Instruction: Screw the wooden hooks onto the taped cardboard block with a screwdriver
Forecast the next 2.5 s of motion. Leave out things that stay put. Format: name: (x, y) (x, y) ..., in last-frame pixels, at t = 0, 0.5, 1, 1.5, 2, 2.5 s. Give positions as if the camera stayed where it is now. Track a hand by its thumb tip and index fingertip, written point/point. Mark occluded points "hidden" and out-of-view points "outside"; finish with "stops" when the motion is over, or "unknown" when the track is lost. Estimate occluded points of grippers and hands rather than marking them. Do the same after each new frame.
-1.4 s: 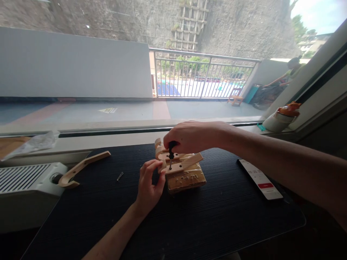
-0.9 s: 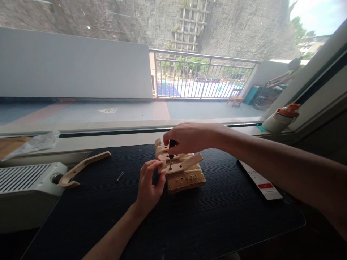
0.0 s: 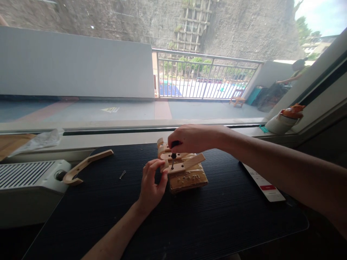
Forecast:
right hand: (174, 151)/(173, 153) (177, 151)/(174, 153) (174, 151)/(170, 150) (175, 150)/(173, 149) (176, 147)/(179, 150) (177, 154)/(180, 155)

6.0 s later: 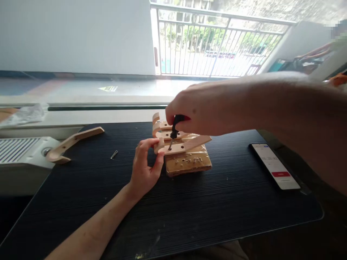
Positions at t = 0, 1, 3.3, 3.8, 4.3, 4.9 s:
stubby black screwdriver: hidden (170, 133) hidden hidden (172, 132) (177, 131)

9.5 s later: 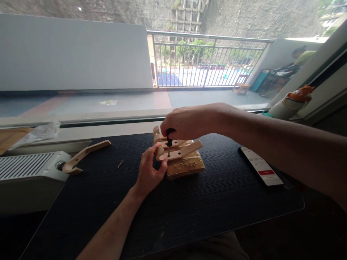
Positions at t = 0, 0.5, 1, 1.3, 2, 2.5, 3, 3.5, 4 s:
right hand: (171, 136)/(169, 140) (171, 136)/(168, 138) (170, 135)/(169, 137) (166, 137)/(168, 139) (164, 135)/(169, 139) (166, 136)/(169, 138) (170, 139)/(175, 140) (178, 136)/(178, 136) (173, 137)/(176, 137)

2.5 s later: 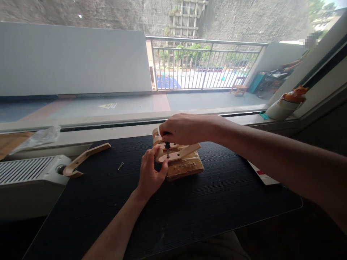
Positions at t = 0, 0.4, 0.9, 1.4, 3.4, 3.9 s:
right hand: (165, 138)/(168, 139) (169, 140)/(174, 141) (177, 137)/(177, 137) (172, 138)/(175, 138) unknown

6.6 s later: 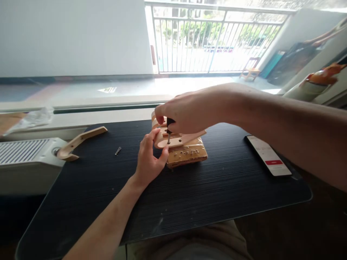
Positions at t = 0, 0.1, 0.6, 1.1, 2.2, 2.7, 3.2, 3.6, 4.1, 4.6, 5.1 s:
right hand: (169, 123)/(174, 125) (173, 128)/(174, 130) (168, 126)/(168, 124) (162, 125)/(166, 122) (164, 122)/(173, 120) (161, 120)/(175, 121) (162, 118)/(174, 120) (170, 121)/(172, 123) (171, 120)/(176, 122) (168, 119)/(169, 122) (165, 121)/(172, 121)

